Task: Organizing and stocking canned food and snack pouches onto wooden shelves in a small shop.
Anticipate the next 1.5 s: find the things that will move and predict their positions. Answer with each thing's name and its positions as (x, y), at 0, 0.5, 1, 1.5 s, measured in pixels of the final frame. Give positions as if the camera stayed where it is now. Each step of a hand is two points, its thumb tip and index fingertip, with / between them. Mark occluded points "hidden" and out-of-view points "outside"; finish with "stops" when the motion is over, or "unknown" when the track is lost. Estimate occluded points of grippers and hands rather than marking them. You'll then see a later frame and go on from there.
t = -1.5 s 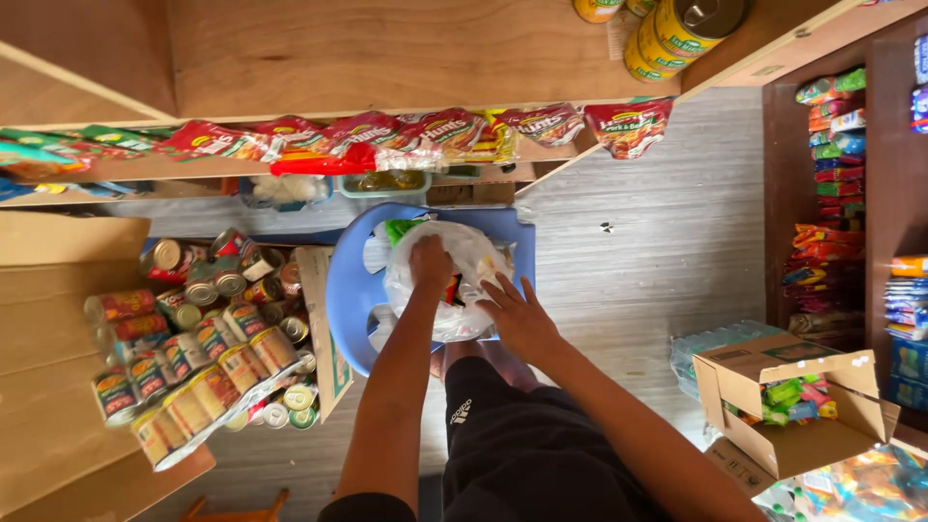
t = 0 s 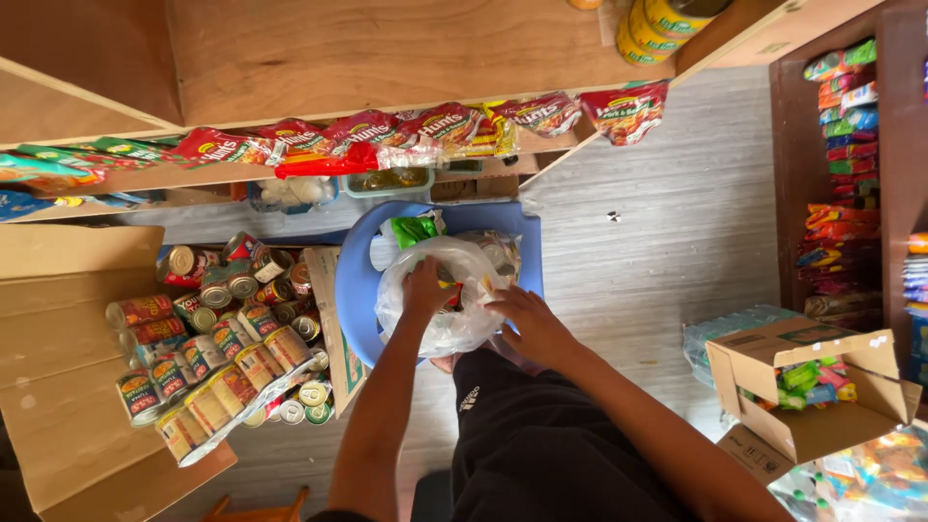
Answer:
small yellow-labeled can: hidden (493, 300) (556, 278) (621, 230)
left hand: (456, 291)/(437, 266) (485, 304)/(490, 285) (567, 316)/(554, 269) (641, 267)/(644, 197)
right hand: (506, 331)/(487, 308) (522, 302)/(508, 277) (594, 265)/(564, 233) (640, 236)/(625, 199)

